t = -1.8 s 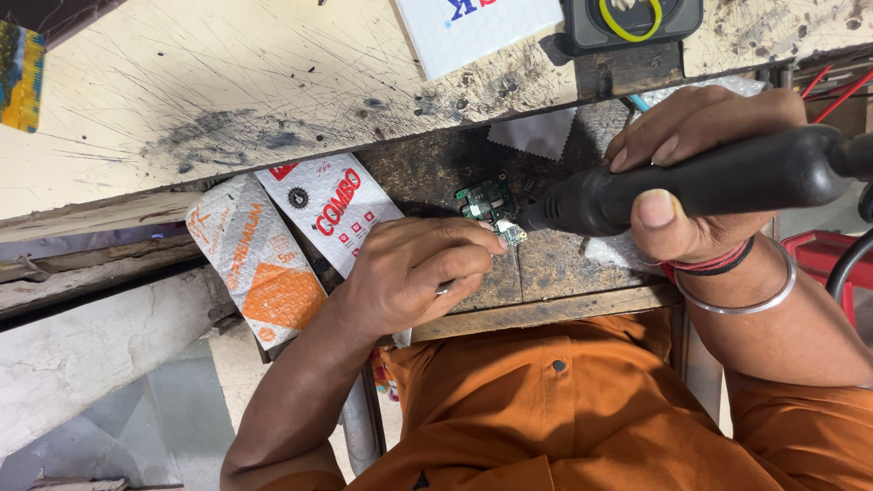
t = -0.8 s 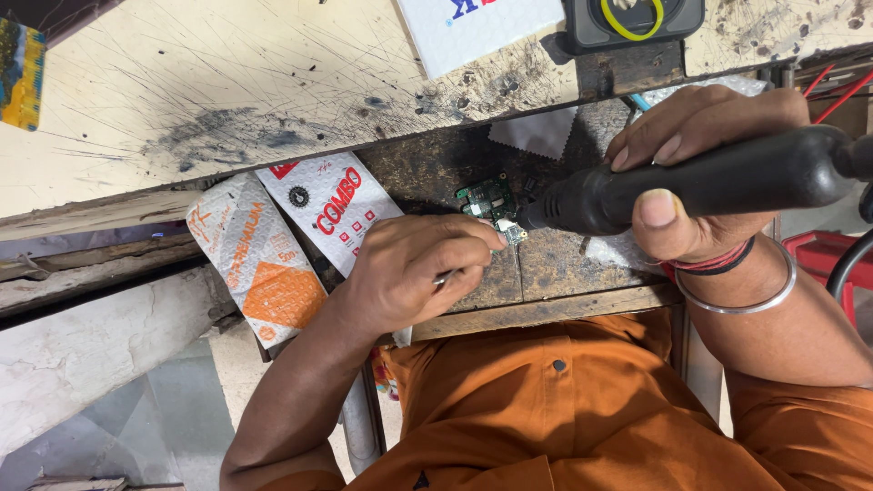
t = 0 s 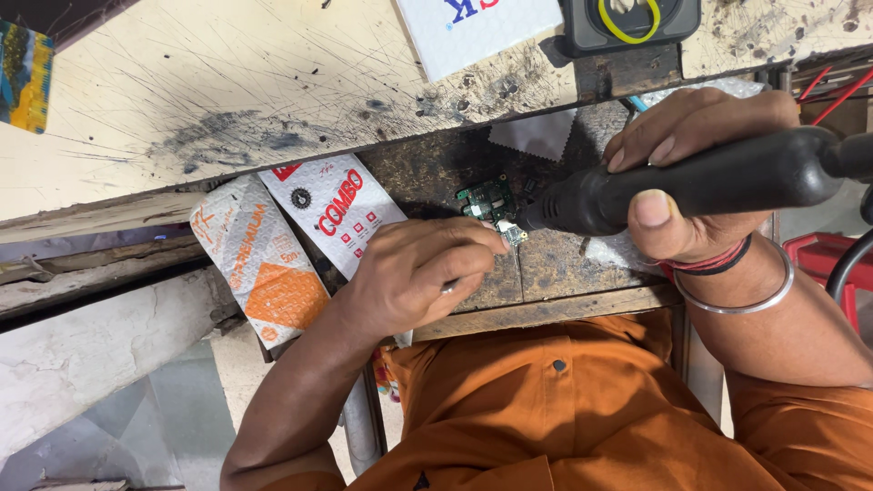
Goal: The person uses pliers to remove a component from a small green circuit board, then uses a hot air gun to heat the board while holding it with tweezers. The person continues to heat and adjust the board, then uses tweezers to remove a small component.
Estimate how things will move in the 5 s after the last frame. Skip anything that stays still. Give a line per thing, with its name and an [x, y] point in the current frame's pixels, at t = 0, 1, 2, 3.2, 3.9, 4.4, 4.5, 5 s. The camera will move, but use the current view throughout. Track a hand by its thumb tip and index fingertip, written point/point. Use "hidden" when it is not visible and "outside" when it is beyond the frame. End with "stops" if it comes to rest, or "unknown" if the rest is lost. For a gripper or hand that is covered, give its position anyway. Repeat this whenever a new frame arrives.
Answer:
metal tweezers: [452, 284] [455, 293] [456, 293] [452, 274] [458, 259] [462, 259] [463, 260] [465, 276]
left hand: [492, 263]/[480, 260] [493, 260]/[488, 262] [485, 263]/[486, 264] [487, 255]/[481, 253] [497, 244]/[485, 228] [497, 251]/[487, 229] [498, 252]/[488, 231] [492, 259]/[494, 240]

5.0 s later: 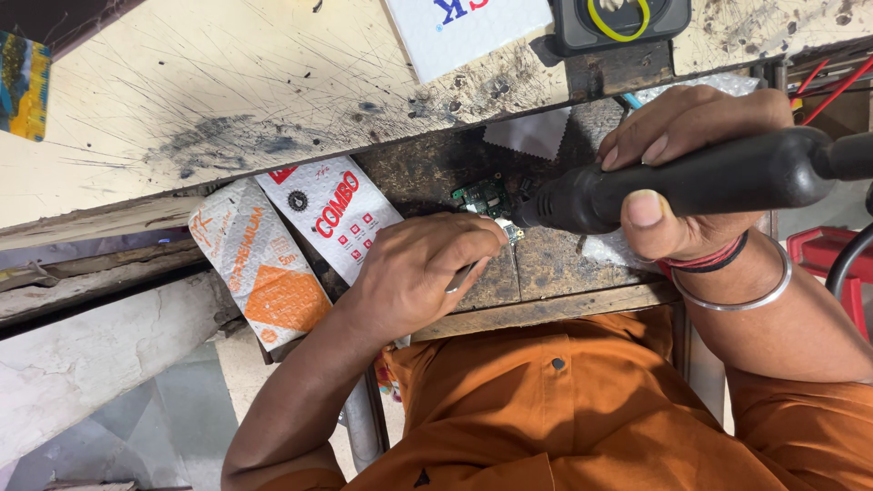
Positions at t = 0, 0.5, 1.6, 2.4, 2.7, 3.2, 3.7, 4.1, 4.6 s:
metal tweezers: [461, 276] [459, 275] [457, 281] [453, 274] [448, 270] stops

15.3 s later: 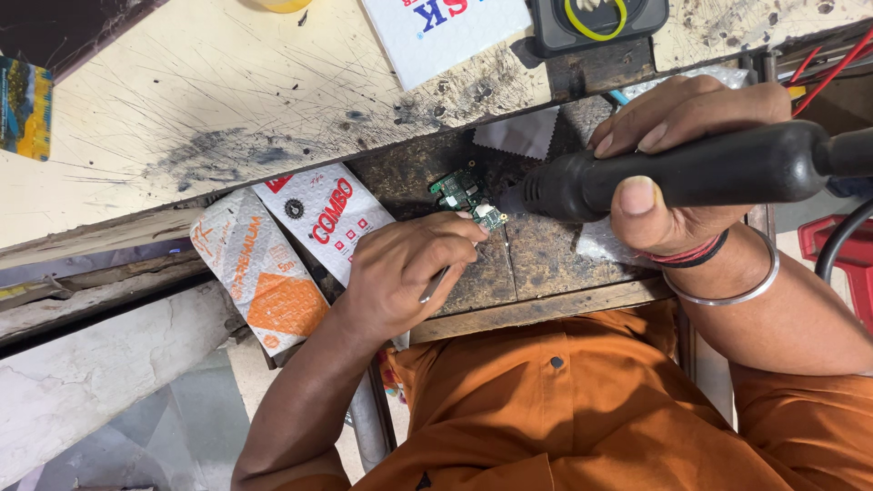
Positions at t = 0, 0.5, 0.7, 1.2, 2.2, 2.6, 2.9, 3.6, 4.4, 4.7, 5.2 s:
black hot air gun: [671, 173] [666, 173] [666, 173] [667, 173] [620, 176] [609, 166] [609, 159] [607, 162] [658, 171] stops
metal tweezers: [434, 284] [440, 291] [432, 282] [426, 278] [426, 262] [421, 235] [424, 232] [424, 232] [432, 253] [432, 251] [437, 266]
left hand: [475, 251]/[462, 253] [475, 258]/[463, 259] [477, 249]/[463, 250] [471, 250]/[461, 248] [461, 238]/[451, 240] [457, 229]/[447, 226] [457, 227]/[447, 224] [459, 224]/[448, 221] [470, 234]/[454, 233] [471, 235]/[455, 232] [473, 241]/[461, 241]
right hand: [622, 189]/[681, 120] [620, 188]/[676, 123] [618, 190]/[676, 121] [619, 191]/[679, 121] [590, 179]/[624, 137] [582, 165]/[614, 128] [581, 163]/[615, 127] [584, 163]/[617, 125] [630, 178]/[682, 117] stops

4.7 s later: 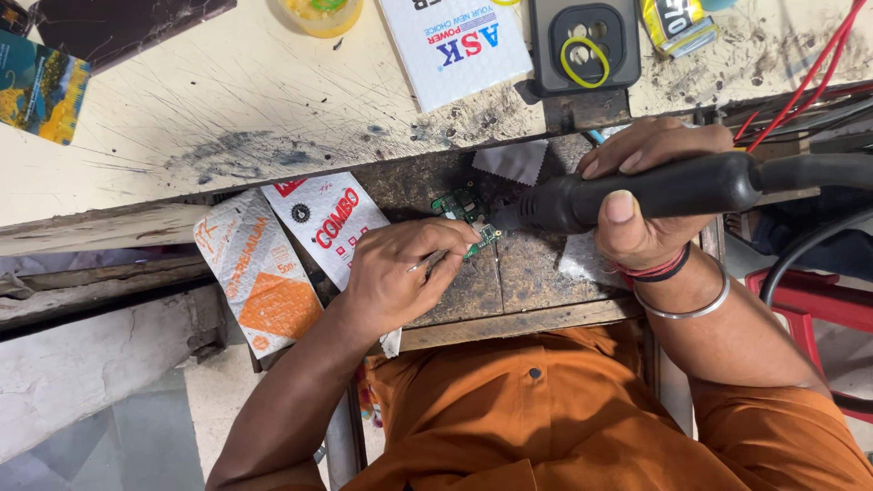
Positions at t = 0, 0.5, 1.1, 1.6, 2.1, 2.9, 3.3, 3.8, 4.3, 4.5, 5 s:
metal tweezers: [430, 261] [433, 274] [435, 283] [438, 291] [437, 293] [442, 298] stops
left hand: [466, 248]/[453, 243] [467, 255]/[458, 251] [467, 260]/[461, 258] [469, 261]/[462, 264] [471, 265]/[461, 266] [474, 272]/[466, 268] stops

